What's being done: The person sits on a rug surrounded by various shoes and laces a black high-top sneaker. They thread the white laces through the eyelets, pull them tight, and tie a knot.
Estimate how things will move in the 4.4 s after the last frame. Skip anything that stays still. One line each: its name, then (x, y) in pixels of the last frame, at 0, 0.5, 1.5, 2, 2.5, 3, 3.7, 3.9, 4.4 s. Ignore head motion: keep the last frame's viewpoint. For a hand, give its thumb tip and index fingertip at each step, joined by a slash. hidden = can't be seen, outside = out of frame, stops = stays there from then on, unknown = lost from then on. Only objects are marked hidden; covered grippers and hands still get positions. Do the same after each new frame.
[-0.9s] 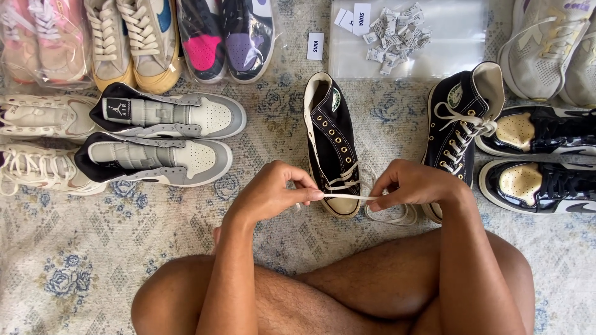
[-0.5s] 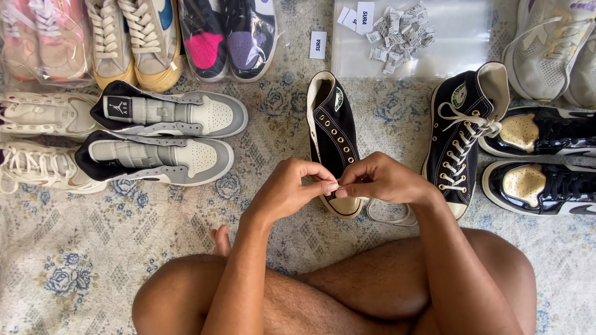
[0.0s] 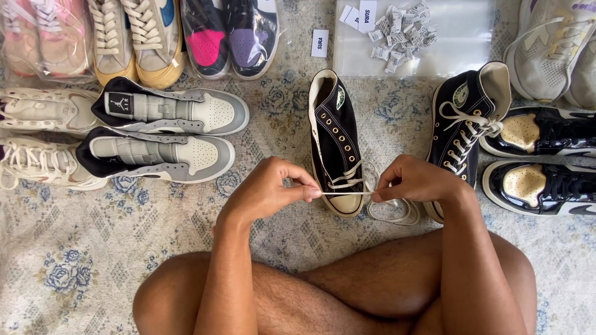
white shoelace: (354, 193) (353, 184) (356, 181) (359, 180) (352, 182) (351, 181) (323, 192) (302, 213) (341, 185)
left hand: (312, 195)/(316, 195) (330, 175)/(344, 174) (302, 145)/(305, 137) (321, 173)/(331, 159) (327, 172)/(329, 152) (337, 159)/(344, 150) (237, 116)/(231, 105) (149, 116)/(144, 106) (300, 172)/(309, 169)
right hand: (378, 195)/(379, 202) (349, 181)/(340, 174) (383, 199)/(390, 203) (375, 156)/(370, 137) (347, 173)/(343, 176) (347, 163)/(346, 166) (350, 231)/(338, 222) (356, 255)/(333, 234) (362, 186)/(356, 190)

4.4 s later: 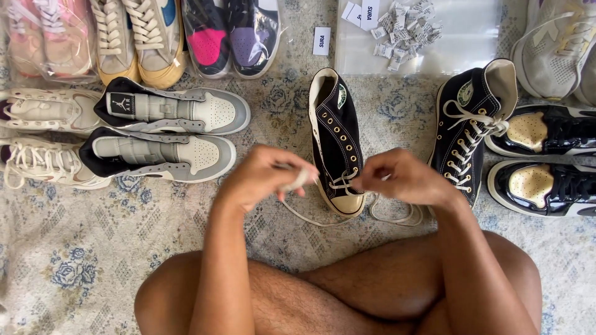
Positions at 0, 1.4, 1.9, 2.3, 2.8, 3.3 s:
black high-top sneaker: (336, 140) (336, 140) (341, 140) (333, 142) (350, 135) (367, 141)
left hand: (301, 173)/(310, 170) (319, 164)/(315, 150) (331, 161)/(310, 141) (313, 153)/(305, 139) (326, 149)/(316, 133) (334, 154)/(330, 135)
right hand: (365, 187)/(359, 191) (361, 145)/(361, 133) (342, 160)/(367, 126) (342, 157)/(367, 126) (350, 143)/(367, 128) (379, 120)/(373, 129)

